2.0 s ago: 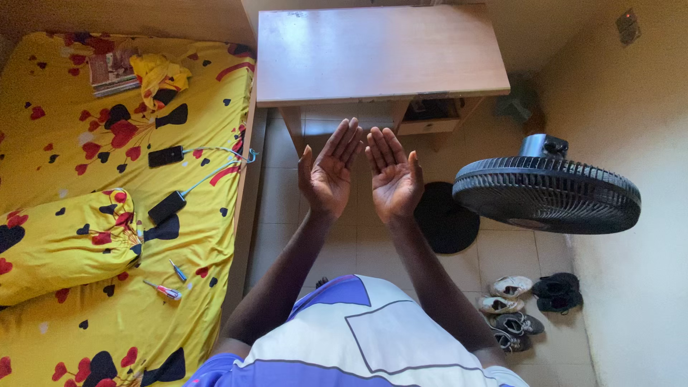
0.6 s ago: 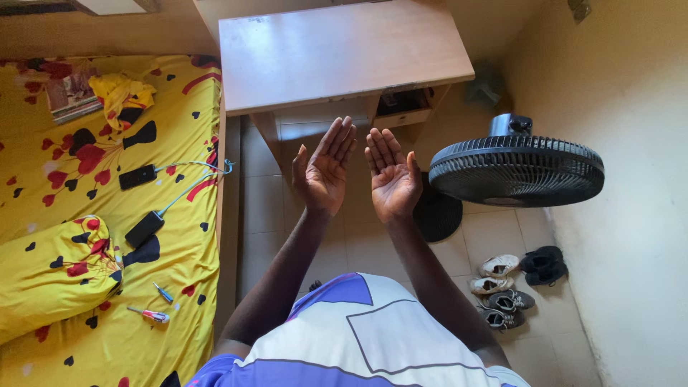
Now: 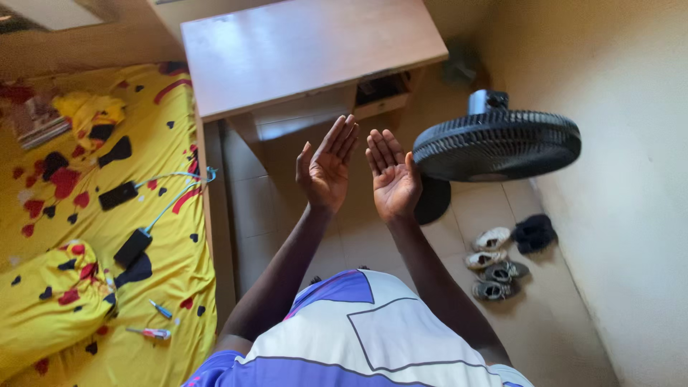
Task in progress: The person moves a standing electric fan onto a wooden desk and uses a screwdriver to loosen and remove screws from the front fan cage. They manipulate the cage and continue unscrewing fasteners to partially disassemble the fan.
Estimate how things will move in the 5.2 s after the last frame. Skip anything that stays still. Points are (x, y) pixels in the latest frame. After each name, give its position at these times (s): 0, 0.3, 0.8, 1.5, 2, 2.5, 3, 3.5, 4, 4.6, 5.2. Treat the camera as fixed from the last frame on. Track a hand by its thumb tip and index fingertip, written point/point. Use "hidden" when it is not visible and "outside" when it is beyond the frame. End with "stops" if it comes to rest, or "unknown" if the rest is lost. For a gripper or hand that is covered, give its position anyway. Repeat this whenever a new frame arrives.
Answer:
black standing fan: (496, 147) (496, 147) (509, 148) (509, 134) (499, 88) (503, 10) (506, 31) (480, 14) (403, 23) outside outside
left hand: (306, 145)/(342, 119) (409, 173)/(419, 159) (467, 167)/(469, 104) (473, 144)/(474, 110) (464, 100)/(452, 63) (452, 37)/(440, 12) (465, 25)/(447, 4) (417, 18)/outside (319, 50)/(314, 28) (248, 38)/(246, 22) outside
right hand: (414, 154)/(387, 132) (431, 186)/(419, 173) (450, 238)/(442, 231) (434, 234)/(436, 229) (433, 216)/(440, 213) (435, 167)/(453, 151) (429, 130)/(447, 120) (439, 129)/(450, 121) (442, 122)/(445, 117) (418, 67)/(416, 63) outside

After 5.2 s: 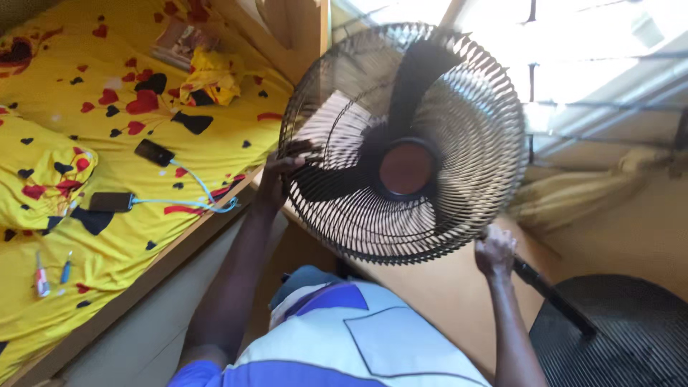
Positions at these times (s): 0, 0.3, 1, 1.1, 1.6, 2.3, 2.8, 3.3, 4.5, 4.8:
black standing fan: (405, 154) (383, 136) (379, 152) (381, 154) (387, 155) (379, 151) (385, 143) (373, 133) (432, 171) (432, 171)
left hand: (297, 163)/(307, 148) (298, 143)/(310, 141) (312, 156)/(320, 157) (314, 155)/(323, 157) (321, 154)/(328, 155) (310, 149)/(316, 152) (319, 160)/(318, 157) (310, 156)/(315, 154) (311, 275)/(299, 267) (322, 311)/(313, 308)
right hand: (477, 236)/(484, 236) (467, 217)/(474, 215) (455, 223)/(461, 222) (454, 224)/(461, 223) (450, 228)/(458, 225) (458, 235)/(469, 216) (447, 224)/(450, 214) (443, 240)/(461, 231) (392, 282)/(390, 276) (390, 286)/(385, 282)

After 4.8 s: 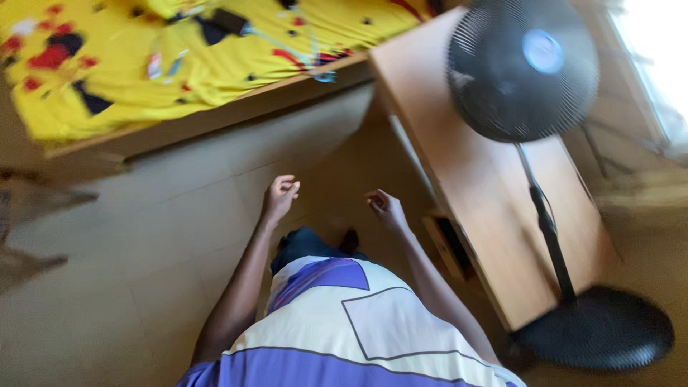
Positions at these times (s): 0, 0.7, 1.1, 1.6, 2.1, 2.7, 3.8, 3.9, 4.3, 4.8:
red-handled screwdriver: (155, 62) (155, 62) (155, 62) (155, 62) (155, 62) (174, 78) (312, 141) (319, 147) (371, 187) (462, 220)
small blue screwdriver: (175, 67) (175, 67) (175, 67) (175, 67) (175, 67) (175, 67) (256, 108) (263, 111) (365, 170) (433, 185)
left hand: (300, 180)/(295, 174) (507, 325)/(529, 290) (297, 176)/(291, 159) (193, 152)/(190, 152) (174, 97)/(165, 103) (195, 99)/(182, 96) (249, 93)/(248, 93) (276, 105)/(276, 103) (361, 171)/(360, 170) (428, 187)/(425, 184)
right hand: (369, 202)/(367, 197) (332, 199)/(328, 193) (311, 189)/(308, 183) (237, 155)/(238, 150) (243, 156)/(242, 149) (242, 149)/(244, 145) (315, 139)/(312, 146) (320, 146)/(318, 149) (382, 192)/(371, 188) (461, 218)/(460, 210)

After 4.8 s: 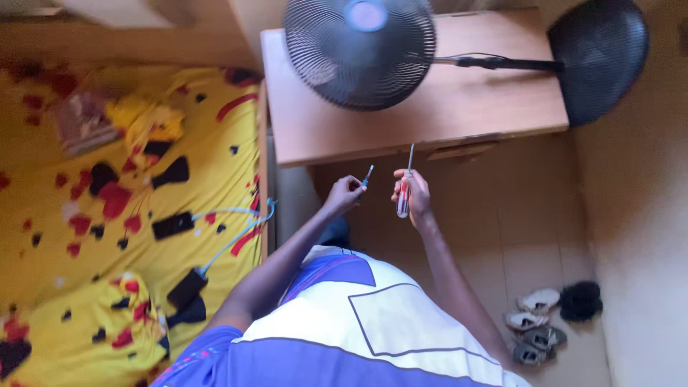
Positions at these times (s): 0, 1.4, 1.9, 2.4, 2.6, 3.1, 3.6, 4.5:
black standing fan: (360, 43) (360, 43) (360, 43) (360, 43) (360, 43) (360, 43) (360, 43) (293, 34)
red-handled screwdriver: (405, 187) (459, 104) (462, 105) (467, 109) (453, 102) (362, 133) (328, 135) (302, 113)
small blue screwdriver: (365, 178) (402, 123) stops
left hand: (364, 187)/(360, 187) (398, 121)/(399, 116) (403, 121)/(399, 109) (409, 117)/(397, 103) (394, 111)/(373, 102) (277, 136)/(305, 130) (265, 118)/(291, 123) (269, 101)/(295, 106)
right hand: (406, 178)/(396, 174) (463, 85)/(455, 76) (465, 92)/(458, 82) (469, 99)/(468, 89) (452, 98)/(451, 83) (355, 131)/(352, 125) (307, 132)/(304, 121) (280, 111)/(285, 107)

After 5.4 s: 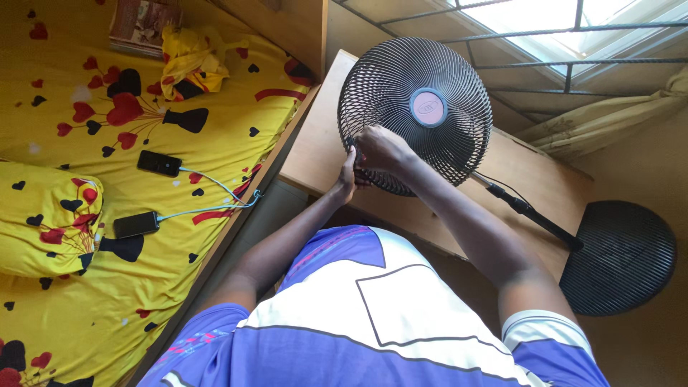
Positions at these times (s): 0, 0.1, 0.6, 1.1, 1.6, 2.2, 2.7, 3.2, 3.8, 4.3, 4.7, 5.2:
left hand: (350, 148)/(367, 159) (350, 149)/(365, 156) (352, 148)/(368, 154) (352, 154)/(366, 155) (346, 150)/(363, 154) (347, 151)/(365, 155) (345, 150)/(363, 155) (349, 148)/(365, 154) (348, 146)/(363, 150) (350, 142)/(366, 152) (352, 140)/(366, 141) (356, 147)/(368, 151)
right hand: (362, 157)/(367, 153) (360, 154)/(373, 155) (352, 149)/(369, 151) (355, 169)/(356, 150) (350, 162)/(359, 144) (354, 171)/(356, 143) (356, 167)/(356, 154) (359, 161)/(358, 138) (357, 153)/(363, 141) (360, 167)/(361, 144) (356, 159)/(369, 147) (362, 162)/(367, 144)

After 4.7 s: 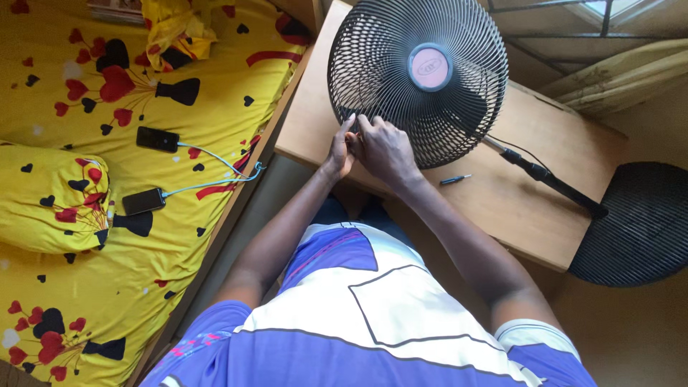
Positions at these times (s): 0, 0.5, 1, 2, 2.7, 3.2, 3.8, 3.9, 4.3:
black standing fan: (419, 77) (426, 78) (432, 78) (430, 78) (432, 82) (438, 80) stops
right hand: (350, 140)/(364, 127) (356, 143)/(362, 124) (363, 146)/(360, 124) (361, 149)/(354, 136) (359, 147)/(357, 136) (367, 149)/(358, 137) (362, 136)/(371, 111) (363, 135)/(375, 119) (360, 135)/(375, 124)

